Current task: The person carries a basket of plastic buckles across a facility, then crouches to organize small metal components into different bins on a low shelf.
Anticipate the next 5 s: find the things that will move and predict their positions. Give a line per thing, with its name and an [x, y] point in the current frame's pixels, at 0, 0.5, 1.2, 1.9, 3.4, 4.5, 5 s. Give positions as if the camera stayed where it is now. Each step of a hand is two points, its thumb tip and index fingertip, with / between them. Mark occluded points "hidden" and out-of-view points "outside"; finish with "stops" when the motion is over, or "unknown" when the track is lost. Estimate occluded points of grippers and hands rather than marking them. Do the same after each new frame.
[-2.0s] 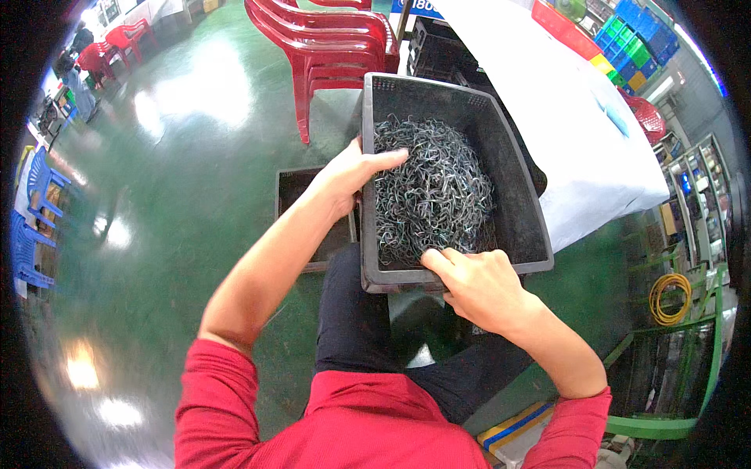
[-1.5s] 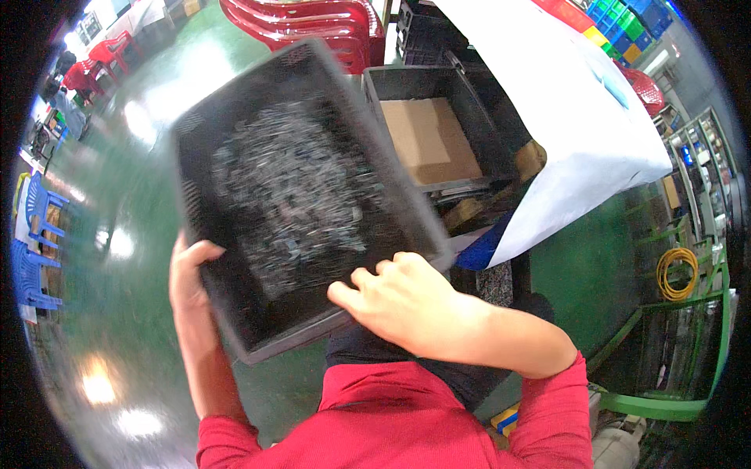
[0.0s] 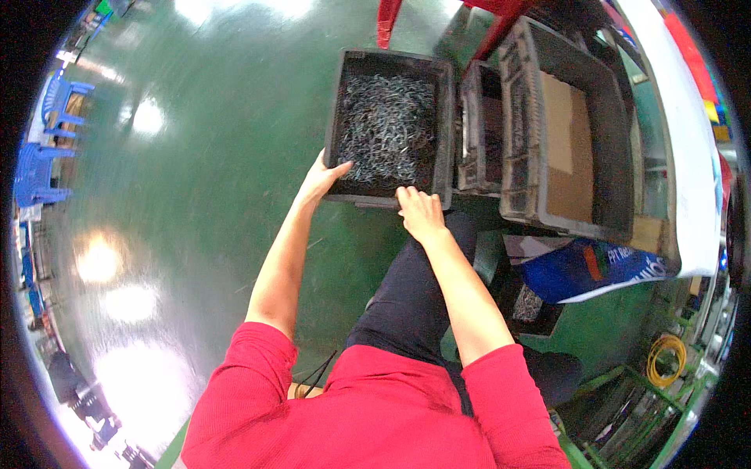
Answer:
black plastic bin of silver hooks: [390, 129] [376, 119] [347, 114] [365, 107] stops
black plastic bin with white liner: [528, 305] [528, 305] [537, 281] [567, 314] [566, 123] [562, 112] [562, 112]
left hand: [347, 157]/[335, 141] [343, 148]/[322, 133] [351, 162]/[333, 147] [565, 186]/[579, 159] [638, 116]/[627, 52] [679, 169]/[696, 143] [632, 77]/[635, 83]
right hand: [404, 205]/[404, 195] [464, 232]/[463, 223] [525, 314]/[526, 323] [564, 353]/[561, 351] [670, 285]/[644, 273] [682, 309]/[680, 295] [698, 194]/[698, 185]

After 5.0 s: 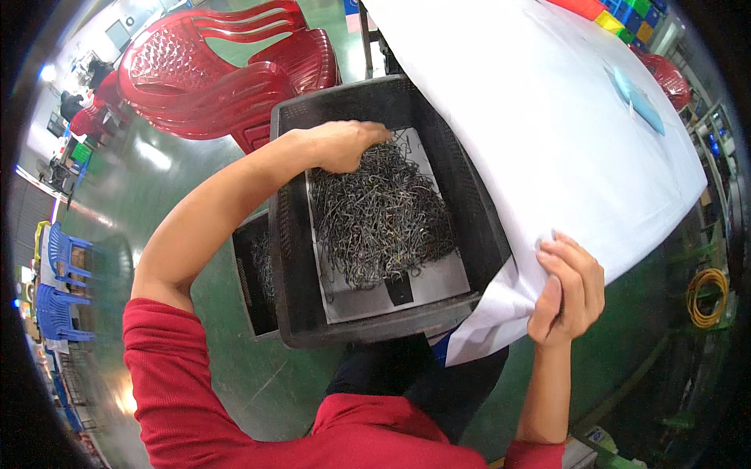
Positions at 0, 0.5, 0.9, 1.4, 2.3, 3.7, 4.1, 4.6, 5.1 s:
tangled clump of dark metal hooks: [378, 217] [378, 217] [378, 217] [388, 220] [370, 222] [378, 216] [370, 186] [360, 214] [256, 248]
left hand: [350, 151]/[381, 142] [361, 116]/[368, 121] [397, 120]/[399, 118] [395, 189]/[409, 159] [396, 217]/[417, 194] [353, 225]/[390, 218] [350, 181]/[374, 157] [326, 225]/[367, 198] [220, 367]/[215, 341]
right hand: [551, 274]/[547, 252] [547, 234]/[542, 218] [546, 225]/[540, 212] [527, 250]/[522, 233] [514, 257]/[512, 240] [519, 271]/[516, 251] [502, 278]/[501, 256] [490, 295]/[490, 272] [263, 343]/[276, 318]

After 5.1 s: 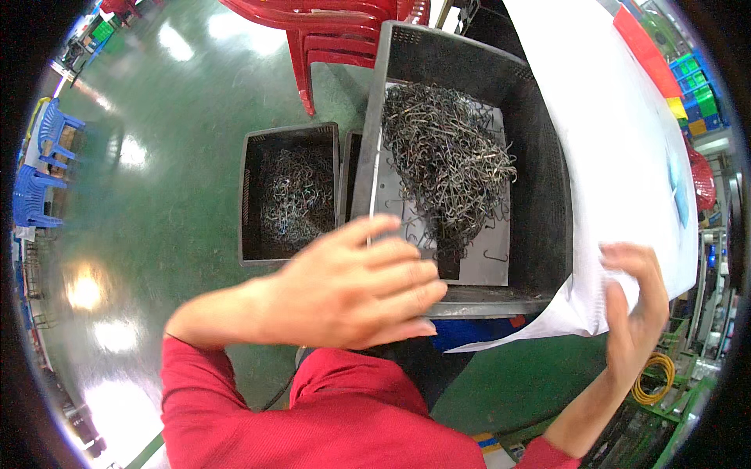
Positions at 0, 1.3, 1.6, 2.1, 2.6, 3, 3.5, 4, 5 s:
tangled clump of dark metal hooks: [447, 162] [447, 162] [414, 168] [415, 168] [423, 182] [423, 182] [423, 182] [423, 182] [469, 125]
single metal hook: hidden hidden hidden hidden hidden [467, 82] [378, 44] hidden hidden
left hand: [421, 316]/[443, 279] [380, 301]/[386, 266] [392, 306]/[398, 272] [422, 299]/[429, 264] [428, 297]/[438, 258] [389, 288]/[387, 253] [359, 320]/[358, 292] [381, 325]/[383, 293] [414, 296]/[422, 262]
right hand: [596, 283]/[599, 262] [466, 175]/[470, 118] [445, 216]/[414, 135] [436, 176]/[432, 129] [494, 106]/[489, 90] [478, 73]/[479, 75] [383, 40]/[390, 39] [421, 130]/[420, 67] [501, 128]/[497, 66]

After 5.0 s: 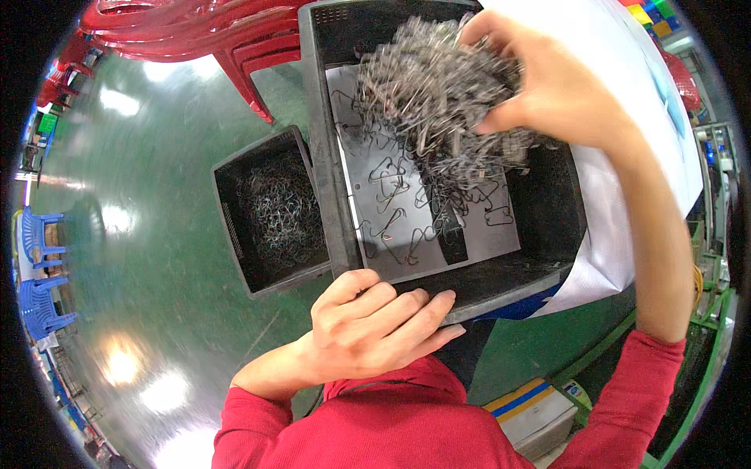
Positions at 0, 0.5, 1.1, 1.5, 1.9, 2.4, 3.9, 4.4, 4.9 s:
tangled clump of dark metal hooks: [452, 106] [454, 128] [465, 129] [477, 156] [492, 164] [509, 108] [480, 124] [506, 109] [500, 183]
left hand: [448, 324]/[449, 298] [463, 317]/[472, 285] [463, 313]/[470, 286] [471, 319]/[475, 295] [471, 328]/[471, 306] [468, 315]/[472, 290] [472, 304]/[464, 274] [472, 312]/[466, 283] [467, 317]/[467, 295]
right hand: [498, 121]/[479, 48] [508, 133]/[492, 77] [503, 146]/[497, 87] [521, 166]/[508, 109] [524, 167]/[517, 111] [537, 132]/[543, 67] [522, 151]/[521, 93] [539, 119]/[541, 67] [546, 203]/[529, 162]

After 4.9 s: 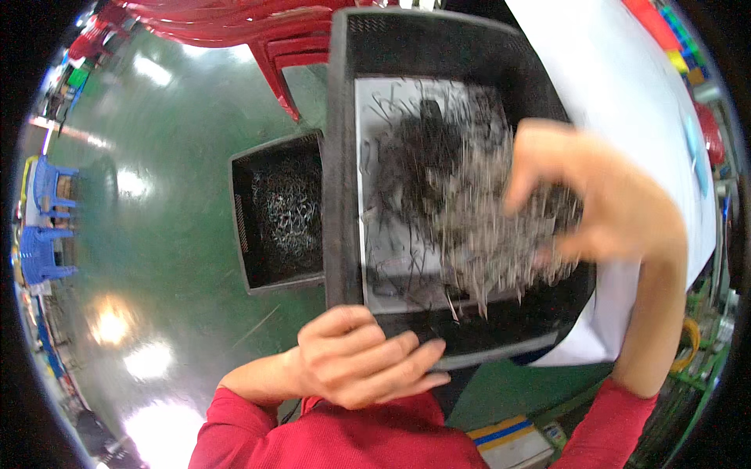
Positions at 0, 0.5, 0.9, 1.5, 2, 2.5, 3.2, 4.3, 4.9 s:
tangled clump of dark metal hooks: [499, 223] [457, 234] [457, 188] [433, 209] [471, 184] stops
light blue plastic packet: [695, 152] [695, 152] [695, 152] [695, 152] [695, 152] [695, 152] [690, 144] [663, 276] [667, 257]
left hand: [433, 367]/[434, 346] [422, 360]/[424, 337] [424, 368]/[422, 347] [433, 348]/[426, 335] [422, 328]/[401, 312] [422, 332]/[414, 301] [395, 435]/[396, 377] outside [479, 460]/[472, 437]
right hand: [545, 256]/[530, 206] [526, 296]/[499, 269] [537, 224]/[511, 121] [468, 232]/[454, 182] [614, 232]/[626, 185] [644, 207]/[654, 167] [702, 155]/[712, 172] [670, 310]/[664, 294] [686, 295]/[686, 270]

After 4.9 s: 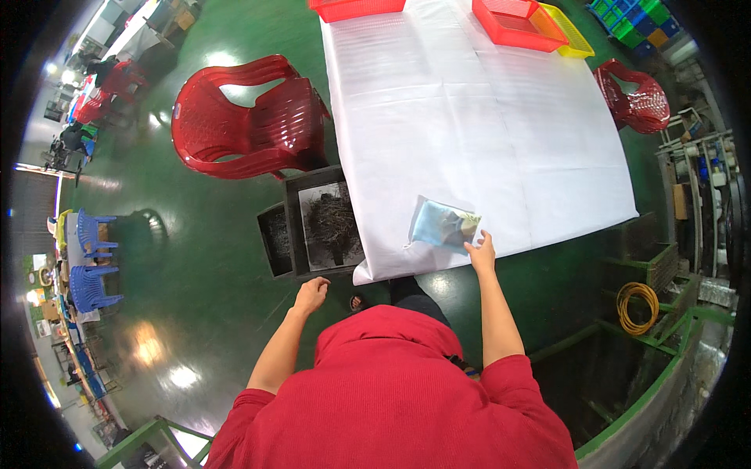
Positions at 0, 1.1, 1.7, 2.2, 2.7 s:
left hand: [326, 287]/[329, 284] [340, 224]/[339, 223] [355, 234]/[354, 229] [342, 235]/[342, 229] [341, 245]/[340, 239]
right hand: [461, 244]/[478, 231] [388, 326]/[386, 322] [443, 329]/[448, 330] unknown

